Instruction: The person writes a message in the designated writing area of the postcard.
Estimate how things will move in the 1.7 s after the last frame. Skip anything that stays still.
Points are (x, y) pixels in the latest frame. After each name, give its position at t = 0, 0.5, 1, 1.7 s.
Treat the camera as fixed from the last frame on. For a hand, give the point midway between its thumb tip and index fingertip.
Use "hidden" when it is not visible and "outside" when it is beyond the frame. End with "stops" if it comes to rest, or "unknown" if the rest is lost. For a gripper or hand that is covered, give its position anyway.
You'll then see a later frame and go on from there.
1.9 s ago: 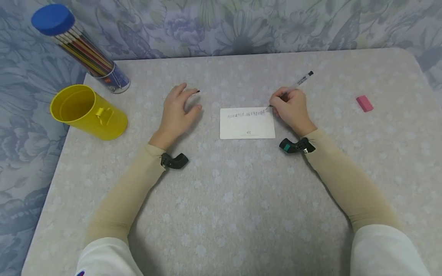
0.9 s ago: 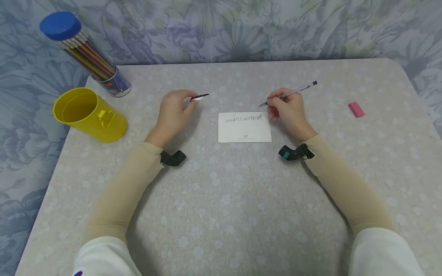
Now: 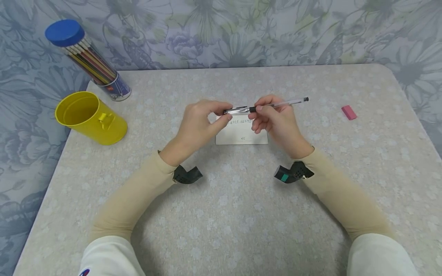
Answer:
clear pen with black grip: (275, 105) (267, 115) (268, 118) hidden
clear pen cap with black clip: (235, 111) (238, 116) (239, 119) hidden
left hand: (225, 112) (230, 118) (233, 121) unknown
right hand: (251, 108) (245, 115) (248, 118) unknown

